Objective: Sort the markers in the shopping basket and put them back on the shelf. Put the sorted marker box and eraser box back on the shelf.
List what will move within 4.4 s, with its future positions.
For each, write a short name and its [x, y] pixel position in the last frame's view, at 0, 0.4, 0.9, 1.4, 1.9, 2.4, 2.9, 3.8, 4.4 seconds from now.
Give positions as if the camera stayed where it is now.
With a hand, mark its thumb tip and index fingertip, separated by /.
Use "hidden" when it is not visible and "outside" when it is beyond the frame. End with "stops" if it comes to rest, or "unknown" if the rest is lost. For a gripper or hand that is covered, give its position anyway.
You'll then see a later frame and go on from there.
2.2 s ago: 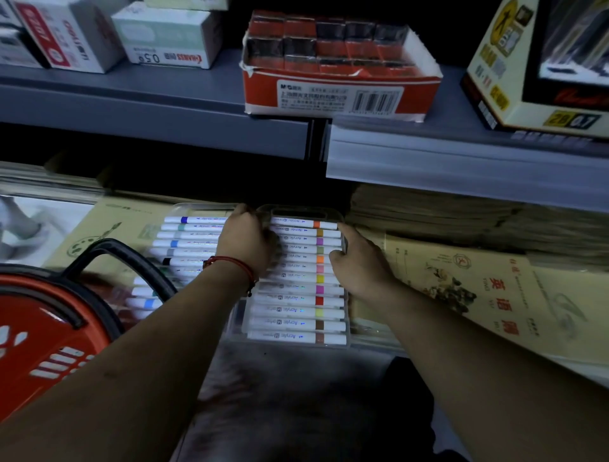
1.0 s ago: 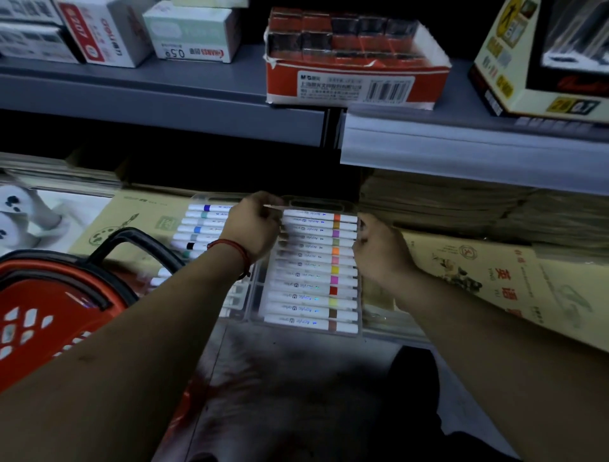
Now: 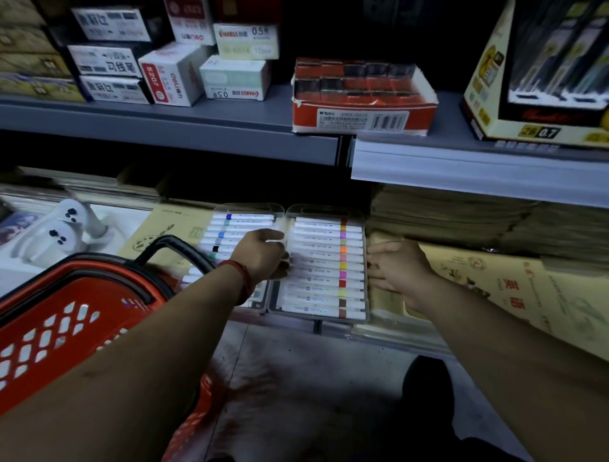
clear plastic marker case with orange label: [276, 262] [276, 259] [277, 262] [279, 256] [284, 264] [303, 295] [343, 306] [459, 437] [315, 378]
left hand: [275, 251]/[282, 240] [271, 271]/[290, 245] [276, 265]/[283, 267] [286, 272]/[294, 263] [265, 260]/[271, 270] [246, 326]/[254, 341] [259, 316]/[258, 323] [402, 433]/[375, 350] [253, 298]/[311, 302]
right hand: [371, 258]/[365, 254] [366, 265]/[361, 252] [371, 287]/[369, 285] [362, 290]/[361, 283] [359, 291]/[351, 286] [391, 336]/[385, 335] [432, 340]/[421, 339] [506, 413]/[522, 400] [408, 442]/[386, 444]

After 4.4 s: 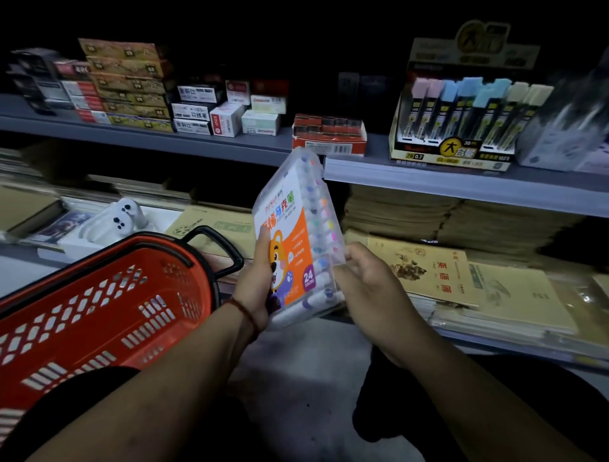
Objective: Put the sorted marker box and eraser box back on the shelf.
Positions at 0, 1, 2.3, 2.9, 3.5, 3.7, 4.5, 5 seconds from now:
clear plastic marker case with orange label: [298, 240] [290, 240] [303, 225] [309, 205] [324, 200] stops
left hand: [272, 220]/[299, 242] [267, 206]/[272, 249] [296, 249]/[285, 247] [299, 244]/[288, 224] [306, 244]/[296, 219] [315, 235]/[306, 208] [336, 147]/[326, 127] [325, 146]/[325, 147]
right hand: [333, 266]/[326, 271] [346, 201]/[332, 204] [318, 258]/[323, 250] [314, 245]/[326, 230] [336, 242]/[341, 221] [354, 233]/[352, 212] [342, 139]/[350, 122] [347, 142]/[345, 145]

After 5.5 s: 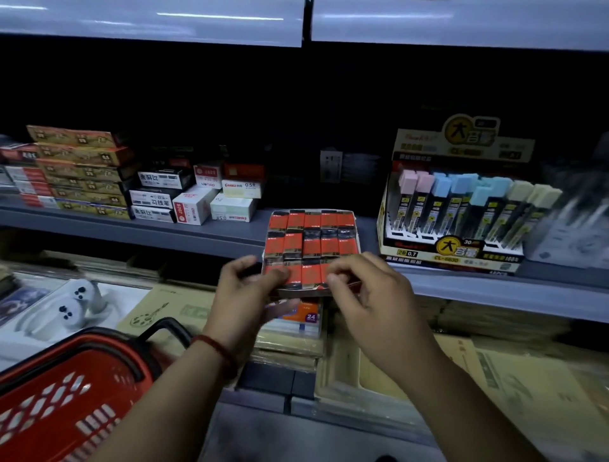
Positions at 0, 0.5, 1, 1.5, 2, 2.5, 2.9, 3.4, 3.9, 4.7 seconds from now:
small red and black eraser: [328, 273] [332, 277] [334, 271] [359, 240] [349, 239] [332, 259] [334, 262] [334, 279] hidden hidden
small red and black eraser: [293, 274] [294, 279] [294, 274] [295, 273] [295, 274] [295, 275] [295, 276] [295, 276] [294, 278] [301, 249]
left hand: [285, 271]/[271, 261] [311, 295]/[310, 270] [312, 288]/[312, 269] [312, 288]/[310, 270] [312, 288]/[311, 271] [313, 289]/[312, 271] [313, 289]/[311, 270] [314, 292]/[312, 273] [289, 295]/[310, 271] [291, 295]/[317, 273]
right hand: [331, 276]/[326, 277] [324, 273]/[325, 261] [336, 261]/[325, 243] [362, 236]/[350, 224] [356, 242]/[351, 212] [338, 248]/[337, 247] [339, 252]/[337, 252] [331, 269]/[327, 269] [294, 268]/[284, 261] [308, 250]/[308, 242]

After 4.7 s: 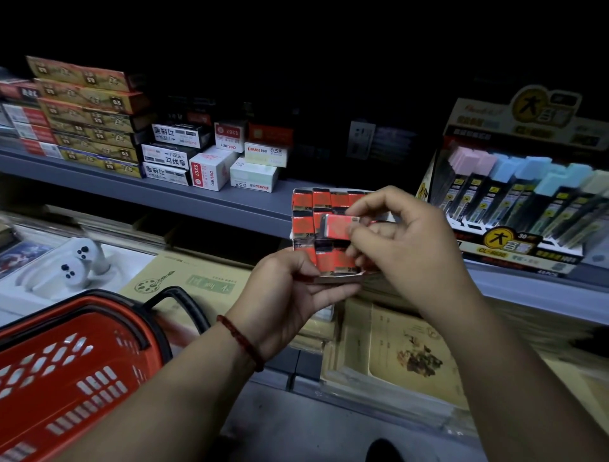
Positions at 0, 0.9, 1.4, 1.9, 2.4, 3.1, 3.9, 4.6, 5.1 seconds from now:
small red and black eraser: [340, 227] [328, 236] [327, 260] hidden hidden hidden [321, 261] hidden hidden
small red and black eraser: [304, 252] [304, 253] [305, 258] [302, 258] [301, 251] [301, 260] [335, 233] [308, 240] [304, 258]
left hand: [319, 277]/[347, 255] [319, 275]/[344, 255] [309, 245]/[341, 243] [316, 243]/[339, 245] [308, 238]/[330, 253] [307, 242]/[331, 249] [298, 229]/[333, 241] [301, 231]/[335, 239] [306, 229]/[338, 238]
right hand: [346, 228]/[349, 219] [331, 224]/[343, 227] [325, 248]/[321, 251] [296, 257]/[308, 246] [294, 248]/[306, 245] [299, 249]/[312, 244] [347, 232]/[336, 222] [311, 239]/[320, 227] [306, 248]/[305, 244]

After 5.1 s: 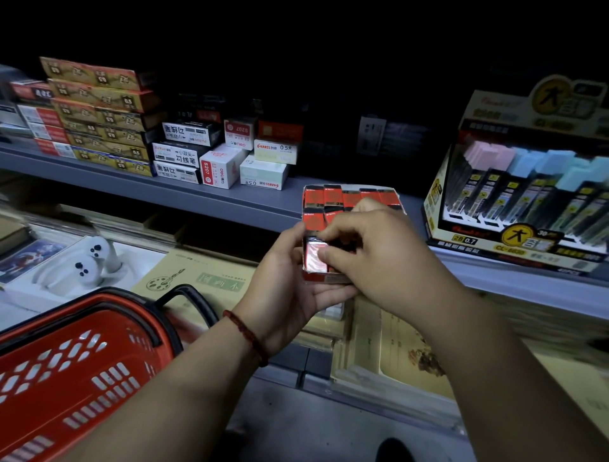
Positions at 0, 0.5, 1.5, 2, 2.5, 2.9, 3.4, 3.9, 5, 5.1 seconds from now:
red cardboard eraser box: [352, 231] [350, 231] [347, 232] [344, 237] [343, 237] [345, 236] [345, 238] [346, 238] [340, 217] [340, 213]
small red and black eraser: hidden hidden [377, 261] [372, 265] [371, 265] [372, 264] [370, 267] [369, 266] [357, 240] [356, 234]
small red and black eraser: hidden [337, 260] [334, 263] [327, 269] [326, 269] [327, 267] [324, 269] [323, 269] [318, 234] [318, 229]
small red and black eraser: [316, 256] [313, 250] hidden hidden hidden hidden hidden hidden [295, 229] [294, 222]
small red and black eraser: [351, 198] [352, 198] [352, 198] [354, 202] [349, 205] [343, 204] [342, 205] [343, 204] [344, 190] [344, 185]
small red and black eraser: [389, 198] [389, 196] hidden hidden hidden hidden [383, 213] [394, 201] [379, 199] [378, 192]
left hand: [318, 226]/[350, 236] [332, 247]/[341, 249] [337, 237]/[345, 237] [333, 241]/[341, 239] [333, 240]/[341, 237] [333, 240]/[341, 239] [330, 241]/[337, 238] [331, 242]/[338, 241] [321, 203]/[304, 187] [318, 201]/[305, 182]
right hand: [318, 246]/[317, 242] [353, 232]/[343, 233] [354, 207]/[342, 168] [353, 203]/[351, 193] [352, 189]/[357, 206] [364, 203]/[357, 187] [364, 222]/[366, 197] [379, 193]/[394, 205] [381, 204]/[374, 199] [380, 200]/[373, 192]

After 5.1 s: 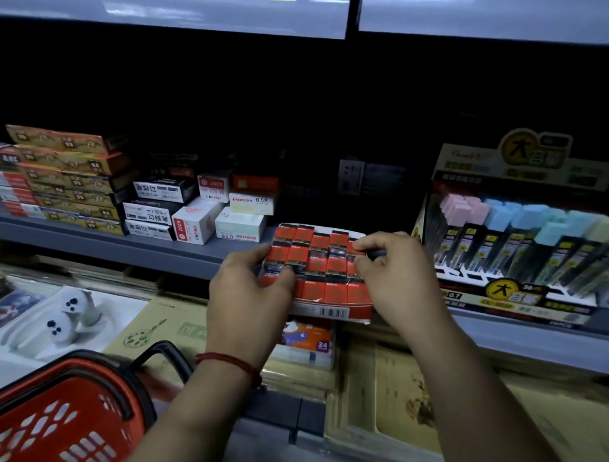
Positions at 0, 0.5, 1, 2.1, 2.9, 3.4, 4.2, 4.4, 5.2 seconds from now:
red cardboard eraser box: [318, 270] [318, 255] [318, 265] stops
small red and black eraser: [336, 292] [330, 274] [338, 290] [341, 291] [341, 289] [340, 288] [339, 285] stops
small red and black eraser: [296, 289] [292, 268] [295, 285] [298, 287] [298, 286] [297, 285] [297, 283] stops
small red and black eraser: [321, 241] [323, 225] [321, 234] stops
small red and black eraser: [356, 247] [357, 228] [356, 236] [354, 236] hidden hidden [355, 237] [356, 238] hidden
left hand: [293, 262]/[280, 240] [295, 241]/[282, 222] [283, 269]/[277, 244] [279, 265]/[285, 233] [278, 263]/[287, 233] [279, 262]/[286, 231] [283, 287]/[290, 260] [277, 315]/[282, 273] [291, 308]/[283, 253]
right hand: [360, 253]/[352, 244] [357, 233]/[362, 230] [322, 245]/[364, 231] [325, 244]/[333, 211] [313, 252]/[323, 213] [319, 251]/[323, 211] [346, 251]/[363, 214] [337, 308]/[344, 270] [331, 251]/[330, 203]

